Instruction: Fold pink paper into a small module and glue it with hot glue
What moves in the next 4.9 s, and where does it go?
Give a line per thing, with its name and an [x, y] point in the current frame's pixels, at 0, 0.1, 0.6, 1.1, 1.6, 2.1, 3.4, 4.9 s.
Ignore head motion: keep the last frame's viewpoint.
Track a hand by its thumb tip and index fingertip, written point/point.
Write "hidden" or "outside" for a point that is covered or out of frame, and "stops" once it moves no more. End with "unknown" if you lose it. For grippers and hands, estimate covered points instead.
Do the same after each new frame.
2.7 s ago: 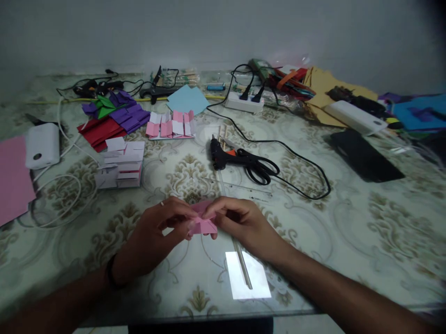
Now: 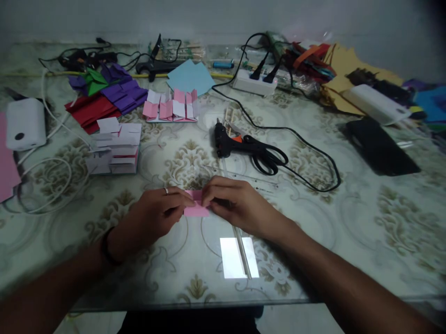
small folded pink paper: [196, 204] [195, 204] [197, 203] [196, 203] [197, 202] [196, 203] [196, 204] [196, 214]
left hand: [180, 203]/[195, 209] [182, 204]/[196, 207] [186, 206]/[193, 206] [186, 200]/[192, 204] [186, 203]/[191, 206] [188, 203]/[189, 209] [183, 205]/[179, 217] [186, 214]/[191, 223]
right hand: [206, 201]/[202, 210] [206, 202]/[202, 211] [201, 207]/[194, 209] [204, 201]/[197, 207] [204, 203]/[199, 204] [202, 204]/[200, 208] [206, 206]/[209, 215] [200, 217]/[203, 224]

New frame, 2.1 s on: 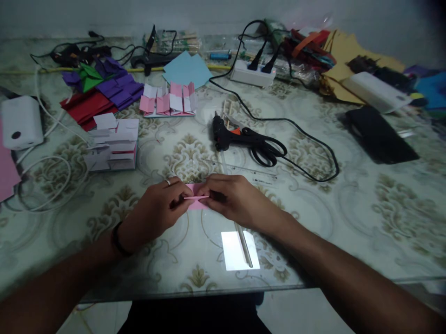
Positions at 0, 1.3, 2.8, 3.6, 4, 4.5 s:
small folded pink paper: [196, 197] [195, 197] [195, 207] [195, 194] [193, 188] [191, 182]
left hand: [188, 196]/[189, 202] [183, 199]/[179, 210] [186, 207]/[191, 215] [183, 200]/[179, 192] [186, 194]/[188, 185] [188, 198]/[187, 196]
right hand: [202, 197]/[200, 201] [205, 199]/[209, 207] [200, 209]/[203, 216] [205, 198]/[207, 200] [201, 192]/[204, 195] [204, 195]/[204, 197]

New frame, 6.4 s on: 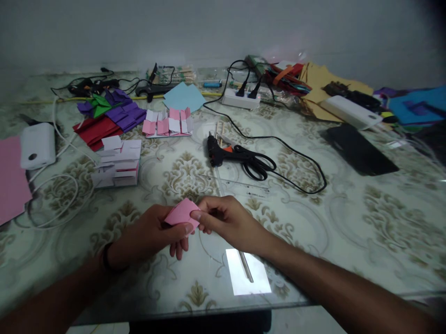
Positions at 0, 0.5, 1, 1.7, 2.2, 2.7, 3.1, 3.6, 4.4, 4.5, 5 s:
small folded pink paper: [183, 213] [184, 209] [189, 209] [189, 206] [192, 208] [189, 199] [189, 201] [189, 206] [190, 210] [190, 210] [187, 206]
left hand: [197, 227]/[189, 244] [191, 217]/[186, 240] [191, 217]/[185, 239] [191, 213]/[188, 223] [185, 213]/[182, 210] [185, 212]/[183, 215] [187, 212]/[187, 213] [187, 213]/[176, 222] [192, 218]/[186, 208] [193, 219]/[189, 226] [193, 212]/[186, 230]
right hand: [185, 216]/[199, 227] [189, 212]/[202, 231] [190, 212]/[202, 228] [193, 207]/[194, 200] [203, 207]/[196, 214] [195, 214]/[193, 212] [195, 211]/[200, 215] [190, 220]/[208, 219] [185, 225]/[198, 223] [185, 226]/[197, 224] [191, 210]/[199, 227]

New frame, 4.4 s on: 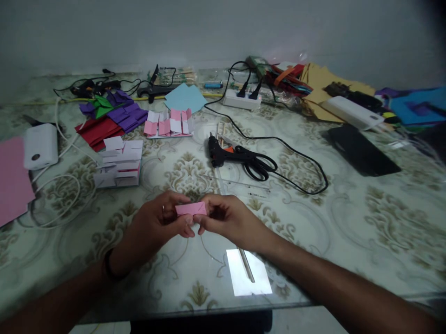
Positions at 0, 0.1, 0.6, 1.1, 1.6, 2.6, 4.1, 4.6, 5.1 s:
small folded pink paper: [191, 210] [191, 210] [188, 206] [189, 212] [189, 213] [196, 222] [197, 232] stops
left hand: [193, 218]/[188, 208] [194, 218]/[191, 226] [194, 211]/[187, 229] [189, 206]/[187, 232] [194, 217]/[193, 207] [192, 219]/[191, 233] [187, 222]/[190, 233] [182, 228]/[185, 234] [182, 229]/[181, 234]
right hand: [187, 225]/[199, 223] [187, 226]/[198, 223] [193, 210]/[200, 226] [192, 220]/[190, 211] [192, 211]/[194, 215] [191, 214]/[196, 222] [203, 226]/[205, 229] [201, 229]/[207, 234] [206, 228]/[208, 229]

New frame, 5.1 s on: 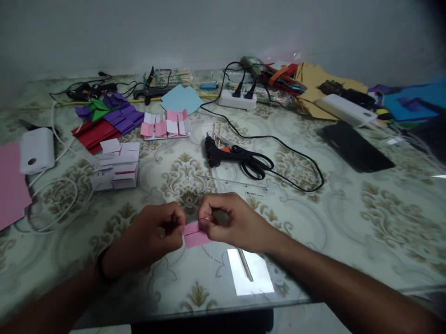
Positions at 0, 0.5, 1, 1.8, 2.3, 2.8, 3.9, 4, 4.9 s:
small folded pink paper: [196, 234] [194, 221] [185, 223] [189, 228] [194, 227] [206, 223] [195, 230] stops
left hand: [180, 230]/[179, 235] [189, 222]/[181, 239] [184, 225]/[173, 238] [187, 225]/[176, 241] [188, 222]/[190, 232] [190, 227]/[186, 245] [181, 222]/[176, 242] [185, 225]/[178, 244] [190, 233]/[191, 249]
right hand: [204, 228]/[205, 229] [195, 229]/[205, 231] [195, 230]/[206, 233] [195, 226]/[200, 232] [193, 224]/[201, 229] [195, 230]/[196, 232] [211, 222]/[214, 223] [208, 223]/[212, 224] [195, 236]/[199, 240]

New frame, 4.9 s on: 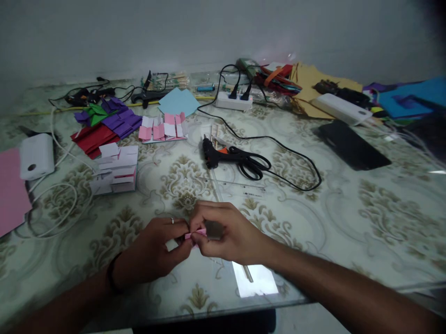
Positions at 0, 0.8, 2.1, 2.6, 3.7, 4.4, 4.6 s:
small folded pink paper: [196, 234] [191, 239] [190, 231] [194, 233] [189, 231] [187, 218] [191, 222]
left hand: [189, 234]/[191, 251] [182, 233]/[189, 245] [175, 228]/[182, 233] [179, 232]/[187, 237] [185, 227]/[190, 237] [176, 214]/[177, 216] [180, 224]/[185, 227]
right hand: [194, 238]/[198, 242] [198, 239]/[201, 241] [193, 232]/[199, 237] [194, 234]/[199, 240] [199, 232]/[201, 235] [197, 227]/[199, 229] [197, 217]/[203, 220]

